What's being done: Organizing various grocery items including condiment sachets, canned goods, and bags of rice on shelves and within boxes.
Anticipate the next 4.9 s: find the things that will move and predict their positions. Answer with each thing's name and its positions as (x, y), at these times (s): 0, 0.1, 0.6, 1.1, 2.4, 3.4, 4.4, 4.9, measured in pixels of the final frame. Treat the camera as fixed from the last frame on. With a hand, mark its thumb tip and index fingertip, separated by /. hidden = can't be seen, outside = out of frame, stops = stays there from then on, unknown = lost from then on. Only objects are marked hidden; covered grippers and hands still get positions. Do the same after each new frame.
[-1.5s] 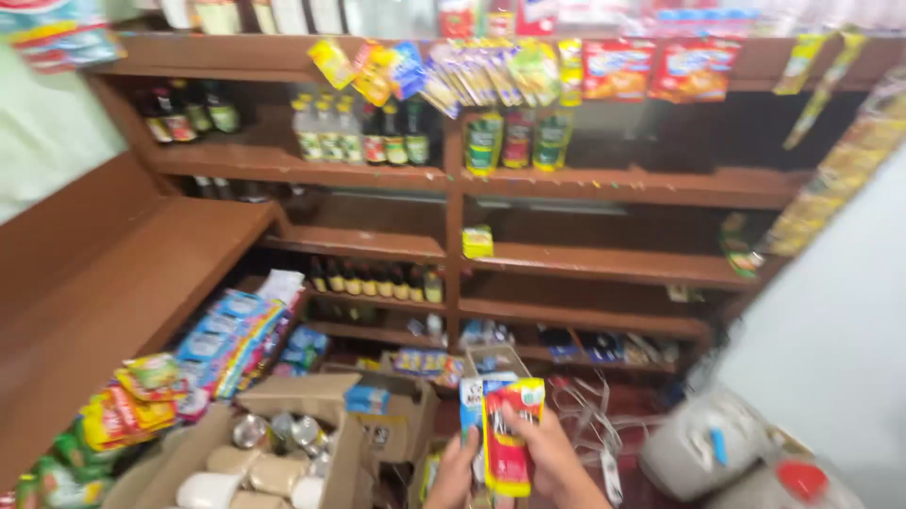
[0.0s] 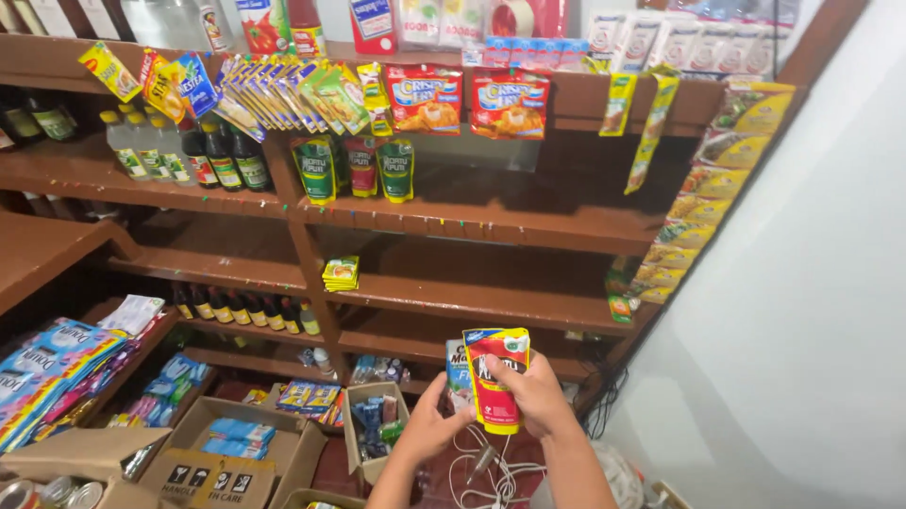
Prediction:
blue and white Coco Mama pouch: (462, 378) (454, 352) (446, 220) (438, 173) (438, 181) (438, 181) (438, 181) hidden
red and yellow Datu Puti pouch: (497, 379) (489, 358) (455, 268) (450, 218) (356, 181) (359, 177) (359, 177) hidden
left hand: (476, 410)/(466, 374) (468, 382)/(461, 351) (428, 235)/(425, 213) (423, 188)/(412, 176) (348, 199)/(326, 176) (346, 215)/(334, 195) (351, 357)/(335, 344) outside
right hand: (489, 360)/(481, 352) (479, 337)/(474, 327) (435, 250)/(437, 239) (433, 201)/(433, 198) (355, 188)/(364, 183) (359, 196)/(372, 187) (391, 316)/(378, 317) (362, 410)/(347, 413)

